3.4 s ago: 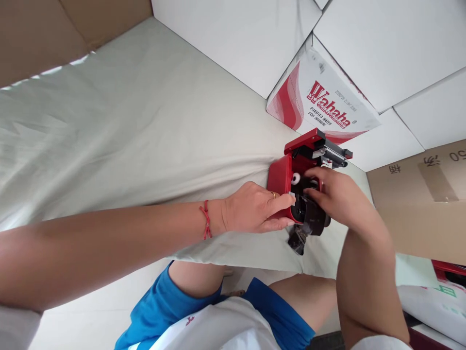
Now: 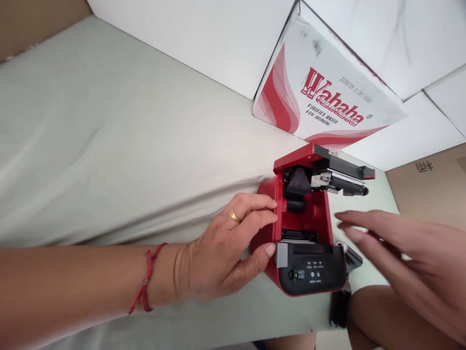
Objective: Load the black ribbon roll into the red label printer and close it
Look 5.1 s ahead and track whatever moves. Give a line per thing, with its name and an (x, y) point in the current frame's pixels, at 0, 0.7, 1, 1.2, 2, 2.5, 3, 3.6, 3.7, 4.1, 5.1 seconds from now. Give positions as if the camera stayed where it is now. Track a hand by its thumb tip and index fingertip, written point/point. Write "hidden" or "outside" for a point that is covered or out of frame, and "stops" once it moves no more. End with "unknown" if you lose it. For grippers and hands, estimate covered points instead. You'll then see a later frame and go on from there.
red label printer: (302, 226) (298, 224) (301, 221) (300, 219) (296, 216) (294, 218) (294, 218) (301, 212) (300, 213) (299, 215) (297, 216)
black ribbon roll: (295, 196) (295, 196) (295, 196) (295, 196) (306, 225) (303, 230) (304, 227) (325, 265) (329, 273) stops
left hand: (268, 244)/(282, 222) (270, 256)/(280, 245) (266, 253)/(280, 244) (264, 251)/(280, 244) (272, 271)/(296, 248) (272, 292)/(311, 310) (278, 294)/(285, 298) (282, 309)/(301, 312) (274, 276)/(296, 250) (261, 245)/(292, 236) (258, 260)/(296, 257)
right hand: (353, 240)/(331, 218) (326, 229)/(315, 201) (326, 217)/(312, 189) (322, 211)/(310, 191) (354, 264)/(323, 263) outside/(348, 334) (350, 192)/(336, 147) (342, 259)/(324, 243) (342, 256)/(326, 246) (330, 244)/(325, 246) (322, 208)/(306, 201)

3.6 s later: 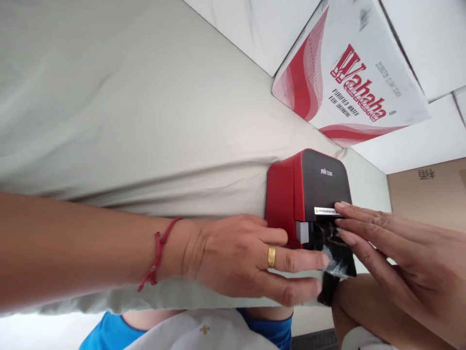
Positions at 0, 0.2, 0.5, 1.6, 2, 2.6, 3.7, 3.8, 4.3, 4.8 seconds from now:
red label printer: (309, 199) (310, 200) (308, 201) (305, 203) (301, 201) (308, 198) (303, 194) stops
black ribbon roll: (328, 291) (328, 291) (328, 291) (328, 291) (328, 291) hidden (334, 206) (324, 201) (310, 201) (329, 242)
black ribbon roll: (335, 248) (344, 253) (344, 253) (344, 253) (311, 201) hidden (303, 283) stops
left hand: (289, 283)/(307, 286) (288, 251)/(313, 230) (274, 223)/(307, 217) (269, 236)/(311, 236) (266, 237)/(307, 234) (267, 234)/(313, 237) (273, 230)/(298, 231) (272, 228)/(297, 231) stops
right hand: (351, 244)/(334, 228) (352, 241)/(335, 232) (346, 227)/(335, 231) (336, 195)/(319, 188) (306, 197)/(296, 187) unknown

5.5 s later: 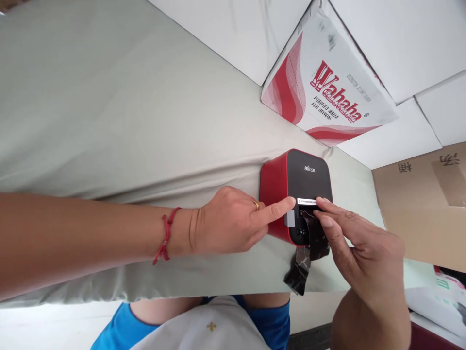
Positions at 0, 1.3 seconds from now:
red label printer: (297, 194) (302, 211)
left hand: (258, 213)/(292, 202) (274, 236)/(267, 195)

